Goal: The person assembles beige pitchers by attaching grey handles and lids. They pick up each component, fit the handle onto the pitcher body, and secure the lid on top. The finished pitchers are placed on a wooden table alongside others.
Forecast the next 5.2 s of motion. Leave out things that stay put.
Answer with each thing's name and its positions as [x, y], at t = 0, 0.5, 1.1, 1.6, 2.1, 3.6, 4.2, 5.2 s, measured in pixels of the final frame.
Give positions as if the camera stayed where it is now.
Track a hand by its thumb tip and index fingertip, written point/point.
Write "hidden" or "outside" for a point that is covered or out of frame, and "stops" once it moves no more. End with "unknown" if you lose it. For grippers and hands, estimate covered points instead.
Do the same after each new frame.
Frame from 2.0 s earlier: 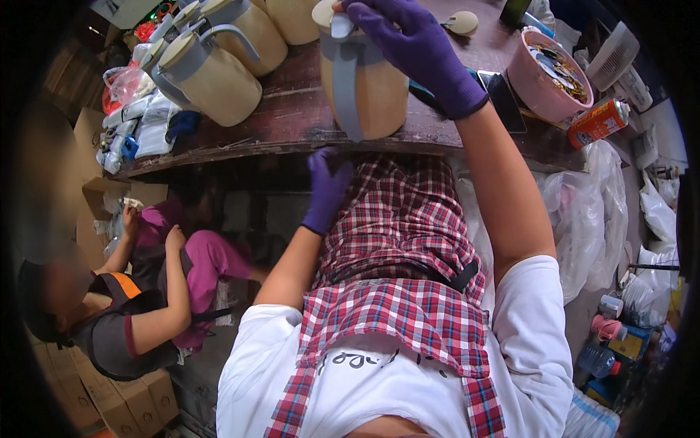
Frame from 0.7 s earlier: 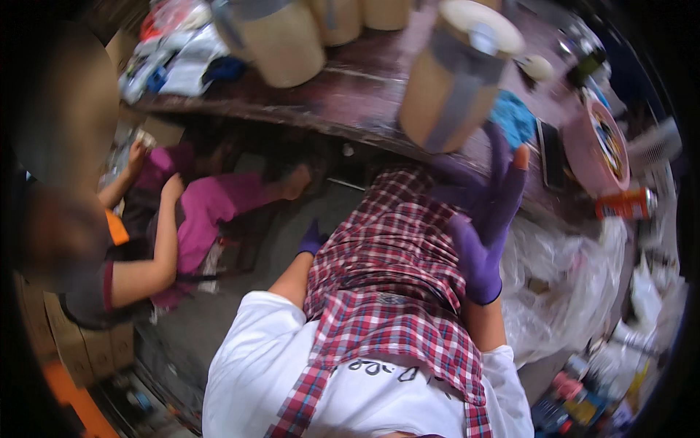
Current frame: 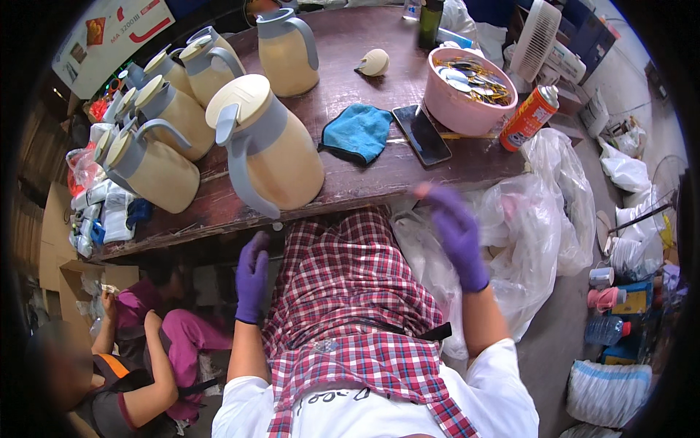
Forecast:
beige pitcher with grey handle: [266, 145] [266, 145] [266, 145] [266, 145] [266, 145] [266, 145] [260, 149] [234, 143]
round tag with gold tie: hidden [451, 83] [436, 124] [401, 170] [340, 211] [223, 149] hidden [189, 149]
left hand: [264, 256]/[262, 238] [316, 277]/[321, 259] [364, 259]/[371, 232] [370, 262]/[362, 219] [289, 238]/[301, 227] [214, 159]/[224, 144] [232, 119]/[233, 106] [205, 140]/[186, 128]
right hand: [437, 209]/[425, 190] [458, 89]/[467, 88] [435, 129]/[440, 128] [413, 163]/[415, 158] [352, 203]/[353, 198] [248, 143]/[239, 126] [232, 155]/[228, 143] [316, 159]/[304, 143]

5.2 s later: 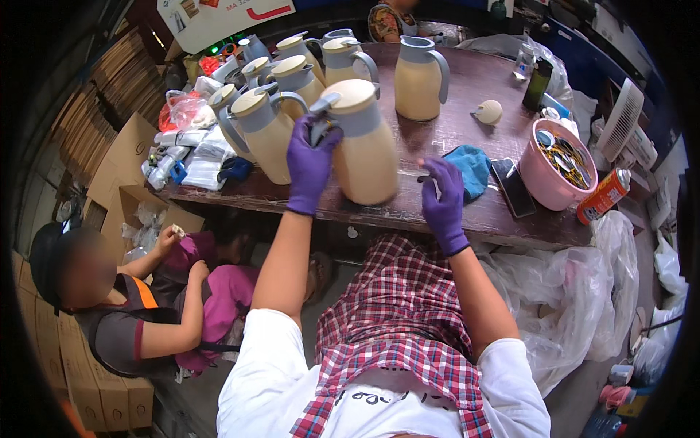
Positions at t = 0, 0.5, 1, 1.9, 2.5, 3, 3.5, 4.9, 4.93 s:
beige pitcher with grey handle: [361, 142] [313, 124] stops
beige pitcher with grey handle: [419, 79] [419, 79] [412, 71] [336, 213] [443, 285] [427, 288] [439, 291] stops
cream lid with grey lever: hidden hidden hidden hidden hidden hidden [550, 298] [517, 285] [515, 284]
left hand: [340, 130]/[322, 113] [302, 118]/[267, 100] [442, 92]/[418, 80] [307, 229]/[272, 199] [420, 298]/[421, 280] [416, 289]/[415, 272] [407, 262]/[407, 258] [439, 275]/[435, 256] [436, 272]/[431, 252]
right hand: [431, 182]/[426, 165] [418, 209]/[416, 203] [405, 224]/[404, 216] [528, 350]/[527, 348] [509, 304]/[511, 304] [509, 297]/[512, 292] [545, 316]/[568, 285] [516, 259]/[509, 233] [512, 260]/[509, 231]

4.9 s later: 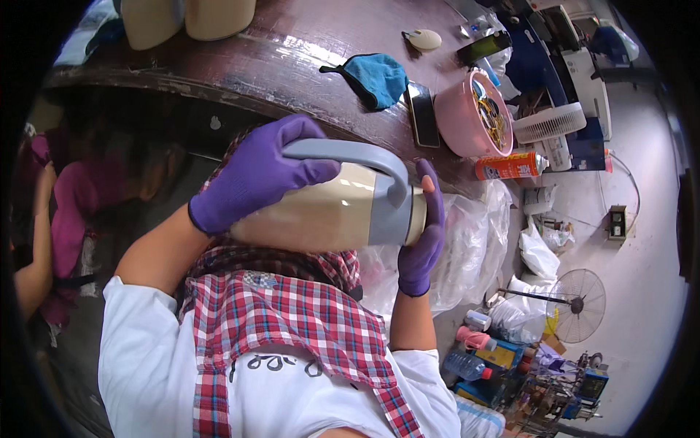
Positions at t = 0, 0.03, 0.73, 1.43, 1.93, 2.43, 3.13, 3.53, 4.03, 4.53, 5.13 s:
beige pitcher with grey handle: [328, 205] [327, 207] [318, 193] [290, 15] [319, 22] [319, 22] [319, 22] [319, 22] [319, 22] [319, 22] [320, 14]
cream lid with grey lever: [417, 216] [416, 214] [395, 193] outside outside outside outside outside outside outside outside
round tag with gold tie: hidden hidden hidden hidden hidden [493, 82] [371, 126] [332, 121] [356, 50] outside outside
left hand: [336, 187]/[333, 160] [333, 182]/[329, 154] [343, 233]/[342, 205] [248, 70]/[242, 52] [243, 109]/[241, 86] [263, 154]/[271, 140] [317, 106]/[363, 132] [295, 105]/[318, 109] [266, 29]/[279, 0] outside outside
right hand: [426, 188]/[417, 157] [422, 189]/[420, 155] [397, 179]/[384, 165] [483, 156]/[481, 143] [480, 83]/[478, 82] [497, 81]/[498, 77] [389, 128]/[390, 114] [347, 118]/[345, 103] [382, 59]/[371, 36] outside outside

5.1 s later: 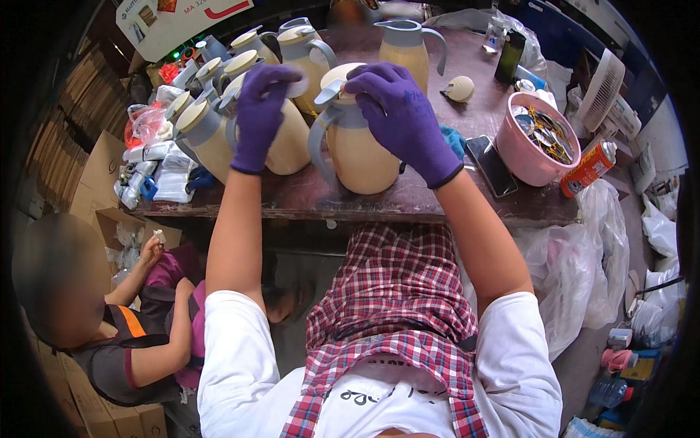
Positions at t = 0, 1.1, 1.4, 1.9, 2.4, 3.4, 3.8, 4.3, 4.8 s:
beige pitcher with grey handle: [361, 134] [318, 82] stops
beige pitcher with grey handle: [405, 53] [405, 53] [405, 53] [405, 53] [405, 53] [457, 110] [482, 117] [373, 270] [408, 287]
beige pitcher with grey handle: [297, 25] [297, 25] [297, 25] [297, 25] [361, 38] [391, 76] stops
cream lid with grey lever: [345, 80] [303, 43] stops
left hand: [291, 82]/[293, 75] [328, 189]/[332, 179] [334, 189]/[337, 180] [349, 208]/[350, 190] [348, 208]/[351, 192] [332, 190]/[335, 182] [377, 196]/[382, 174] [344, 249]/[354, 238] [386, 260]/[384, 255]
right hand: [361, 98]/[354, 90] [380, 81]/[382, 57] [435, 52]/[443, 32] [326, 21]/[312, 8] [371, 9]/[369, 9] [453, 116]/[450, 88] [491, 195]/[503, 174] [521, 296]/[520, 286] [528, 290]/[535, 286]

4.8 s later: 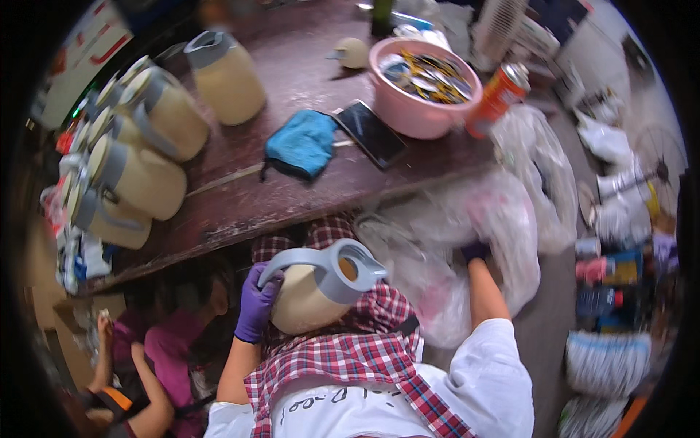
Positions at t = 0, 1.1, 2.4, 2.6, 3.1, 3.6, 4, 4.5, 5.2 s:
beige pitcher with grey handle: [317, 290] [319, 304] [310, 289] [301, 304] [224, 227] [207, 166] [201, 171] stops
cream lid with grey lever: hidden [345, 305] [342, 266] [304, 300] [175, 203] [163, 133] [159, 138] stops
round tag with gold tie: hidden hidden hidden hidden hidden hidden [387, 52] [366, 88] [257, 176]
left hand: [278, 278]/[277, 271] [290, 280]/[294, 270] [326, 318]/[313, 294] [287, 324]/[284, 311] [233, 309]/[230, 294] [229, 215]/[217, 200] [237, 271]/[229, 256] [297, 270]/[307, 238] [177, 228]/[179, 219]
right hand: [459, 236]/[466, 228] [373, 287]/[354, 243] [348, 234]/[335, 218] [326, 263]/[313, 252] [390, 73]/[387, 60] [384, 62]/[395, 50] [392, 50]/[398, 48] [389, 76]/[364, 77] [274, 162]/[269, 158]

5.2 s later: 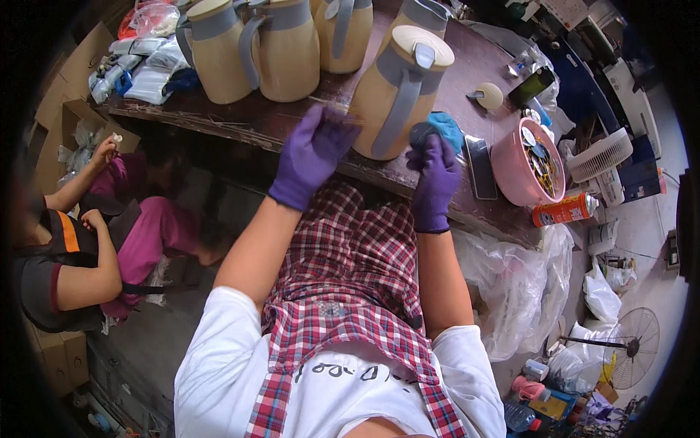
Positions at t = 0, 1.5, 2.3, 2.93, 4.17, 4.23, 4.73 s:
beige pitcher with grey handle: [420, 18] [420, 18] [425, 56] [462, 120] [377, 109] [374, 117] [381, 268]
round tag with gold tie: [423, 137] hidden [339, 53] stops
left hand: [313, 112]/[327, 107] [303, 73]/[294, 50] [330, 201]/[341, 197] [380, 177]/[364, 121] [345, 127]/[343, 103] [339, 133]/[337, 107] [364, 215]/[368, 209]
right hand: [434, 138]/[428, 131] [406, 126]/[445, 85] [433, 33]/[455, 17] [471, 115]/[501, 103] [437, 307]/[438, 306] [437, 309]/[439, 307] [453, 313]/[492, 266]

